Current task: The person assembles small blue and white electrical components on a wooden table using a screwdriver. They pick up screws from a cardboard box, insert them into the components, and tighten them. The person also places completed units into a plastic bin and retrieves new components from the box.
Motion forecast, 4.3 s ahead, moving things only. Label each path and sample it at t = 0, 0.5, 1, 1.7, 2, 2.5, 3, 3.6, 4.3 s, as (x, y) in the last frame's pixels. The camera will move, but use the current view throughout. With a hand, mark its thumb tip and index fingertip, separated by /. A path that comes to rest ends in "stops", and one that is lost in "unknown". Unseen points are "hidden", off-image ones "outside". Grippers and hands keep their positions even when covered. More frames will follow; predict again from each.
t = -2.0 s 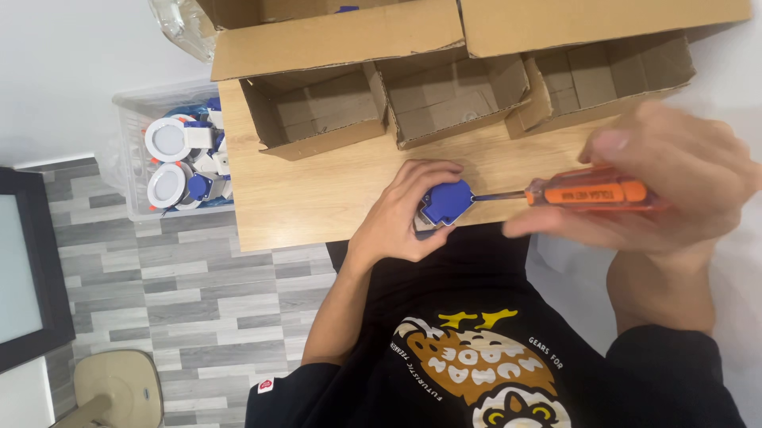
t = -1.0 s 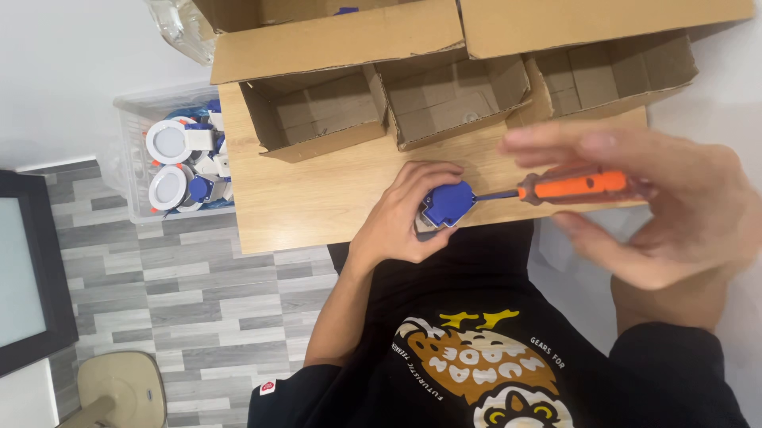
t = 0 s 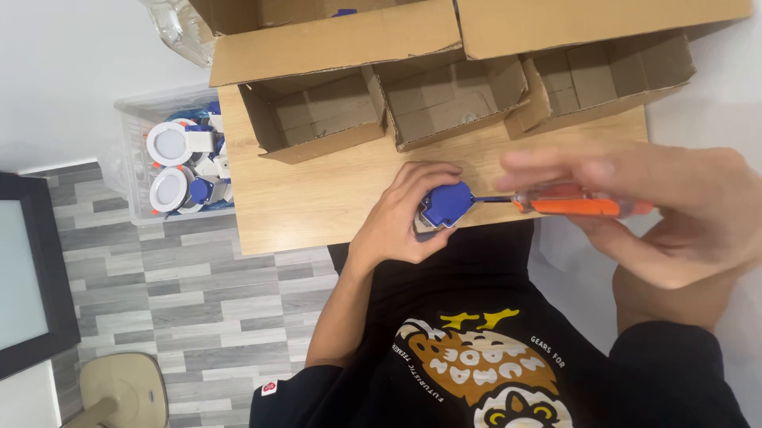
orange-handled screwdriver: (550, 201) (552, 191) (548, 208) (540, 200) (541, 202) (545, 199) (545, 202) (533, 189) (589, 145)
blue and white electrical socket: (445, 206) (446, 207) (446, 206) (445, 207) (445, 207) (445, 207) (446, 207) (445, 209) (441, 228)
left hand: (456, 227)/(458, 182) (457, 228)/(459, 183) (457, 228)/(459, 183) (459, 230)/(459, 182) (458, 229)/(458, 183) (460, 230)/(459, 183) (460, 229)/(459, 184) (460, 229)/(458, 184) (461, 249)/(451, 202)
right hand: (584, 209)/(590, 169) (511, 208)/(574, 153) (586, 214)/(550, 187) (478, 223)/(536, 174) (543, 230)/(534, 183) (503, 217)/(542, 170) (586, 200)/(520, 184) (494, 204)/(539, 139) (655, 161)/(636, 188)

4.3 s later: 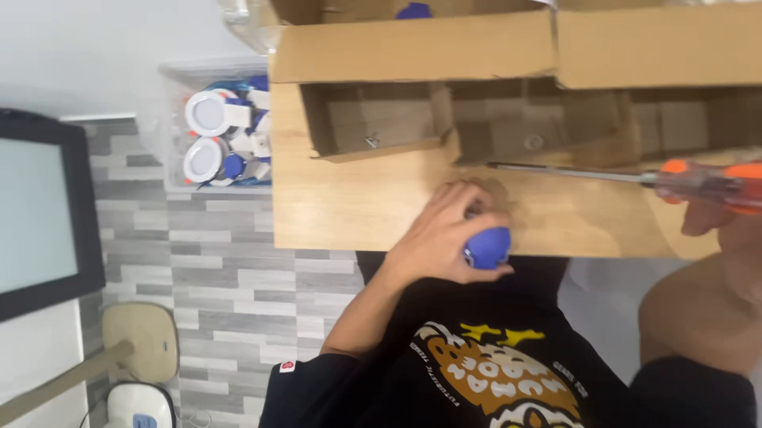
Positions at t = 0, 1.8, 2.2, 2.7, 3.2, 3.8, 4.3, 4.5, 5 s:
orange-handled screwdriver: (667, 181) (479, 154) (463, 156) (573, 152) (605, 237) (607, 260) (601, 257) (602, 257) (607, 259)
blue and white electrical socket: (486, 246) (496, 216) (504, 224) stops
small silver screw: hidden hidden hidden (393, 130) (424, 210) (442, 243) (434, 233) (435, 230) (442, 230)
left hand: (508, 275)/(506, 225) (481, 189)/(495, 176) (501, 221)/(501, 178) (461, 262)/(449, 223) (410, 222)/(422, 197) (438, 246)/(441, 237) (428, 234)/(429, 228) (430, 234)/(428, 226) (440, 237)/(435, 230)
right hand: (748, 215)/(710, 236) (527, 149)/(513, 132) (513, 142)/(488, 135) (664, 183)/(631, 141) (705, 268)/(735, 248) (708, 292)/(740, 277) (703, 292)/(733, 278) (702, 296)/(732, 280) (706, 290)/(743, 274)

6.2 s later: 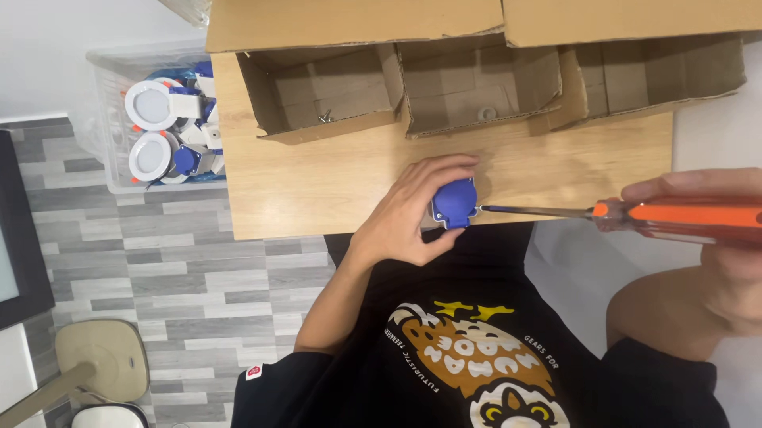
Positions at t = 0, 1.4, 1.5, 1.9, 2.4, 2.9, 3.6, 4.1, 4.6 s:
orange-handled screwdriver: (625, 215) (578, 234) (578, 232) (585, 223) (603, 224) (583, 232) (590, 225) (597, 231) (590, 244)
left hand: (465, 230)/(472, 174) (482, 238)/(475, 182) stops
right hand: (745, 250)/(668, 177) (555, 257)/(602, 230) (605, 248)/(547, 198) (570, 251)/(598, 193) (616, 238)/(606, 193) (527, 242)/(600, 208) (560, 253)/(592, 188) (567, 261)/(611, 201) (547, 264)/(592, 227)

